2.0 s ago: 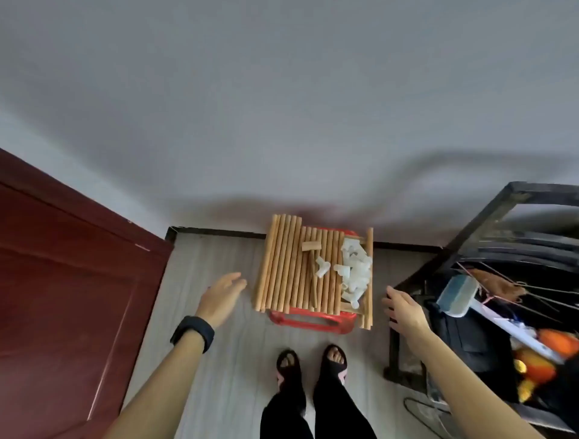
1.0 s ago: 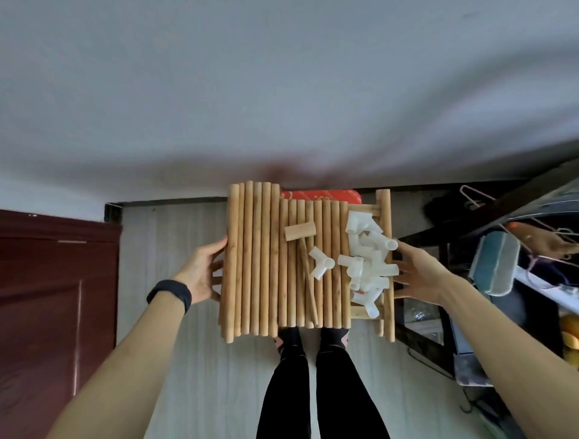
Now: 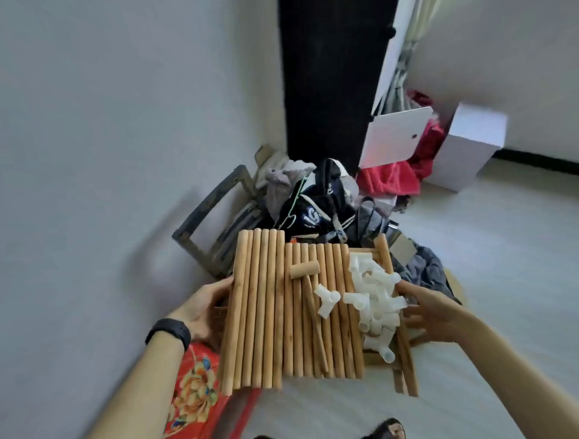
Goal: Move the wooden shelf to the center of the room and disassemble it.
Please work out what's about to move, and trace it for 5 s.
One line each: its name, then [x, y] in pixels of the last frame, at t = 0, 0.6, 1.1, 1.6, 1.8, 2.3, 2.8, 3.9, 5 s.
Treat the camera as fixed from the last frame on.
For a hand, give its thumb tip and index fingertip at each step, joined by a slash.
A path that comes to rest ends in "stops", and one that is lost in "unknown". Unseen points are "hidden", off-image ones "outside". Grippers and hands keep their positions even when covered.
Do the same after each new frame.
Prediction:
wooden slatted shelf: [317, 310] outside outside outside outside outside outside outside outside
small wooden mallet: [309, 293] outside outside outside outside outside outside outside outside
bundle of long wooden rods: [245, 309] [521, 228] outside outside outside outside outside [567, 259] [578, 267]
bundle of short wooden rods: [344, 310] outside outside outside outside outside outside outside outside
bundle of long wooden rods: [270, 309] [543, 240] outside outside outside outside outside [575, 263] outside
bundle of short wooden rods: [315, 310] outside outside outside outside outside outside outside outside
pair of short wooden rods: [293, 310] [563, 251] outside outside outside outside outside outside outside
left hand: [240, 278]/[249, 299] [515, 202]/[488, 220] outside outside outside outside outside [559, 249]/[559, 255] outside/[570, 258]
right hand: [391, 282]/[388, 301] outside outside outside outside outside outside outside outside

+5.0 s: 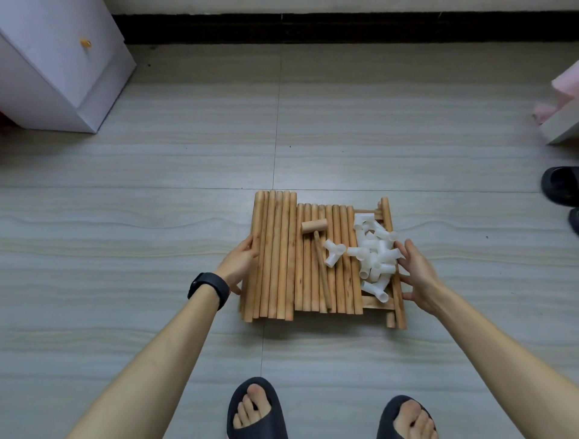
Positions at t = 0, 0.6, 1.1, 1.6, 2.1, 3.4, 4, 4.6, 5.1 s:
small wooden mallet: [318, 245] [319, 238] [318, 238] [326, 233] [477, 315] [527, 352] stops
handful of white plastic connectors: hidden hidden hidden hidden hidden [347, 245] [350, 235] [453, 250] [474, 311]
handful of white plastic connectors: hidden hidden hidden hidden hidden [376, 217] [376, 217] [376, 217] [391, 224]
bundle of long wooden rods: [260, 254] [262, 247] [264, 240] stops
bundle of long wooden rods: [283, 255] [284, 249] [284, 242] stops
left hand: [257, 244]/[254, 232] [253, 247]/[251, 223] [311, 270]/[312, 239] [312, 275]/[312, 247] [389, 308]/[399, 274] [307, 257]/[306, 228] [319, 270]/[312, 237] [400, 243]/[392, 210] [387, 233]/[380, 219]
right hand: [408, 240]/[390, 243] [400, 233]/[372, 241] [324, 276]/[338, 268] [332, 269]/[337, 267] [456, 346]/[460, 351] [347, 248]/[359, 215] [353, 251]/[350, 239] [442, 245]/[449, 236] [470, 322]/[468, 312]

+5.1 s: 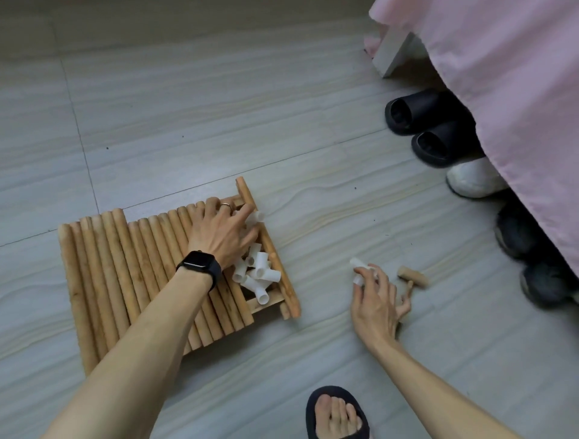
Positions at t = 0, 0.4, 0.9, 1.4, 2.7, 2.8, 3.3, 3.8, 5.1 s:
handful of white plastic connectors: [361, 271] [361, 277] [371, 270] [279, 256] outside outside hidden hidden hidden
handful of white plastic connectors: [252, 220] [251, 215] [260, 204] [166, 213] outside outside hidden hidden hidden
few white plastic connectors: hidden hidden hidden hidden hidden hidden [219, 254] [236, 251] [91, 286]
few white plastic connectors: hidden hidden hidden hidden hidden hidden [245, 278] [257, 277] [193, 264]
left hand: [255, 227]/[244, 212] [255, 213]/[241, 206] [263, 203]/[247, 201] [176, 197]/[173, 207] outside outside [198, 290]/[187, 242] [246, 271]/[242, 235] [122, 290]/[106, 261]
right hand: [360, 284]/[357, 273] [361, 292]/[359, 280] [371, 284]/[370, 272] [269, 217]/[265, 210] outside outside [232, 298]/[238, 252] [252, 296]/[243, 245] [179, 267]/[187, 257]

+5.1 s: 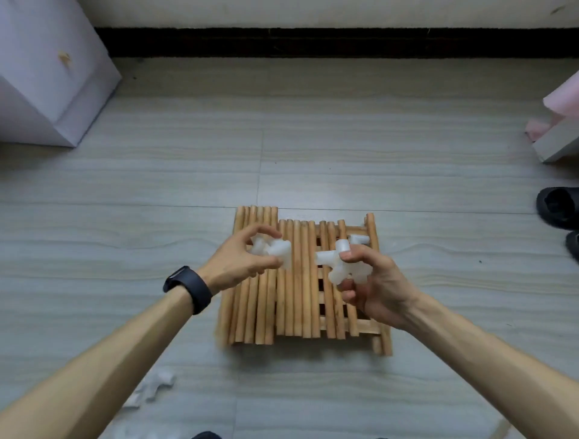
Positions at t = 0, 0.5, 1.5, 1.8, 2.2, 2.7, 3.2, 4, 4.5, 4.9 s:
few white plastic connectors: [272, 250] [77, 396] hidden hidden hidden hidden hidden hidden hidden hidden
few white plastic connectors: [342, 262] [161, 367] hidden hidden hidden hidden hidden hidden hidden hidden
white plastic connector: [359, 240] [359, 240] [359, 240] [359, 240] [349, 231] [333, 219] [78, 341] [97, 382] hidden hidden
white plastic connector: hidden [359, 262] [359, 262] [359, 262] [376, 265] [364, 250] [175, 343] [127, 403] hidden hidden
left hand: [282, 262]/[280, 238] [99, 397]/[85, 379] [187, 323]/[188, 290] [317, 266]/[322, 236] [359, 242]/[359, 234] [345, 220]/[342, 212] [83, 328]/[81, 329] [102, 382]/[97, 366] [222, 287]/[218, 257] [250, 267]/[235, 247]
right hand: [340, 259]/[332, 257] [143, 384]/[165, 354] [241, 323]/[228, 286] [352, 270]/[360, 247] [367, 275]/[370, 260] [370, 261]/[373, 242] [178, 335]/[181, 323] [125, 423]/[124, 366] [263, 307]/[268, 268] [333, 279]/[360, 260]

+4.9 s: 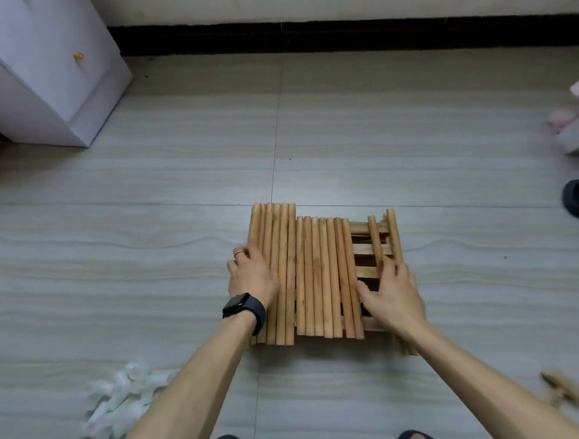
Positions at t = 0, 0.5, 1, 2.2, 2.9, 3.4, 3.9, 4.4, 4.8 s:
bundle of long wooden rods: [261, 272] [270, 273] [272, 273] [151, 301] [154, 266] [122, 268] [121, 275] [119, 284] [119, 284]
bundle of short wooden rods: [357, 277] [358, 281] [362, 281] [214, 277] [195, 281] [186, 279] [182, 285] [172, 287] [172, 287]
left hand: [269, 265]/[253, 246] [274, 266]/[264, 242] [284, 258]/[274, 255] [162, 286]/[148, 269] [161, 274]/[148, 245] [122, 284]/[127, 252] [128, 281]/[118, 256] [198, 251]/[187, 226] [291, 263]/[270, 242]
right hand: [356, 277]/[382, 258] [348, 269]/[372, 259] [339, 277]/[364, 259] [192, 266]/[203, 262] [185, 278]/[208, 257] [165, 293]/[193, 255] [161, 304]/[189, 260] [242, 280]/[251, 253] [310, 278]/[346, 263]

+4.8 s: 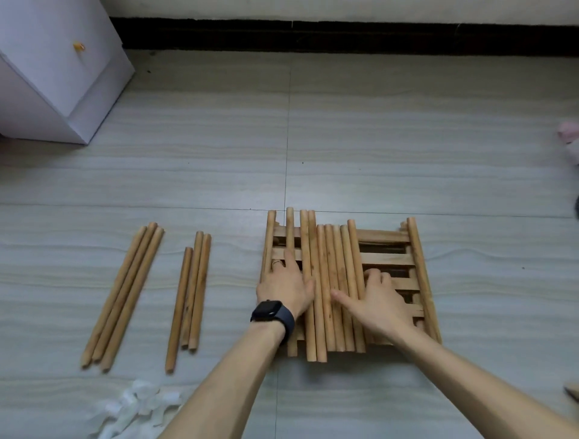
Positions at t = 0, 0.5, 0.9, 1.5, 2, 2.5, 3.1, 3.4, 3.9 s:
bundle of long wooden rods: [124, 296] [124, 296] [124, 296] [124, 296] [124, 296] [134, 290] [121, 295] stops
bundle of long wooden rods: [304, 284] [302, 280] [288, 277] [85, 291] [107, 282] [114, 287] [104, 294] stops
bundle of short wooden rods: [348, 287] [356, 284] [357, 284] [249, 295] [212, 293] [198, 298] stops
pair of short wooden rods: [329, 288] [329, 288] [329, 288] [329, 288] [329, 288] [329, 288] [288, 286] [291, 287] [298, 288]
left hand: [311, 273]/[288, 250] [313, 275]/[295, 257] [300, 270]/[285, 249] [100, 291]/[85, 270] [126, 278]/[100, 259] [149, 281]/[126, 256] [172, 269]/[156, 240] [273, 286]/[262, 277] [271, 288]/[263, 284]
right hand: [331, 290]/[366, 273] [336, 285]/[364, 271] [349, 286]/[366, 270] [223, 296]/[243, 282] [195, 300]/[223, 266] [166, 326]/[173, 277] [266, 276]/[298, 261] [280, 281]/[301, 274] [287, 289]/[309, 278]

